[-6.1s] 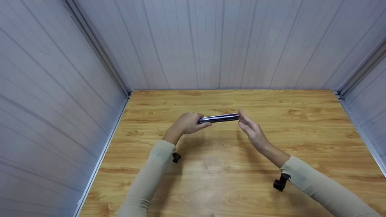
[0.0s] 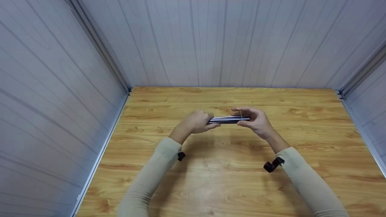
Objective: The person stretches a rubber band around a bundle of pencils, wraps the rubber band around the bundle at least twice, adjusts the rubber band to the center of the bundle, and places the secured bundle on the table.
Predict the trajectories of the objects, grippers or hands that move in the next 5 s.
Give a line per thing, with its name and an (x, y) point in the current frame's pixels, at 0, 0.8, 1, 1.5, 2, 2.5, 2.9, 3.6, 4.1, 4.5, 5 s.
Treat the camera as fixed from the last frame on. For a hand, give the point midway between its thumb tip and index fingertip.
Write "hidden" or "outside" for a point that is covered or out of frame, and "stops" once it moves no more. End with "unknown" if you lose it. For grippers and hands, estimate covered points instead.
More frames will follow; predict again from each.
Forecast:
bundle of dark pencils: hidden (220, 123) (221, 117) (217, 105) (218, 105) (222, 115) (225, 121) (219, 116) (216, 104) (216, 101) (219, 113)
yellow rubber band: hidden (234, 114) (231, 121) (236, 109) (241, 111) (246, 113) (237, 118) (232, 120) (233, 113) (242, 110) (244, 114)

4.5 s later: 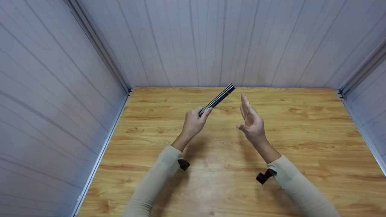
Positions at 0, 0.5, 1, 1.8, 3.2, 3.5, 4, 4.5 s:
bundle of dark pencils: (215, 101) (219, 113) (221, 118) (223, 119) (228, 120) (229, 120) (227, 120) (226, 121)
yellow rubber band: (242, 110) (244, 113) (237, 116) (236, 119) (238, 120) (239, 119) (236, 120) (235, 121)
left hand: (205, 113) (206, 118) (204, 122) (206, 122) (214, 121) stops
right hand: (239, 108) (239, 107) (235, 117) stops

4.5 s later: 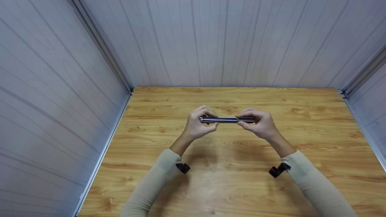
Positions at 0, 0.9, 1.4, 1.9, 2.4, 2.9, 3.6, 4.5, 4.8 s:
yellow rubber band: (236, 120) (235, 120) (235, 121) (235, 120) (234, 121) (233, 123) (232, 123) (227, 118) (226, 118)

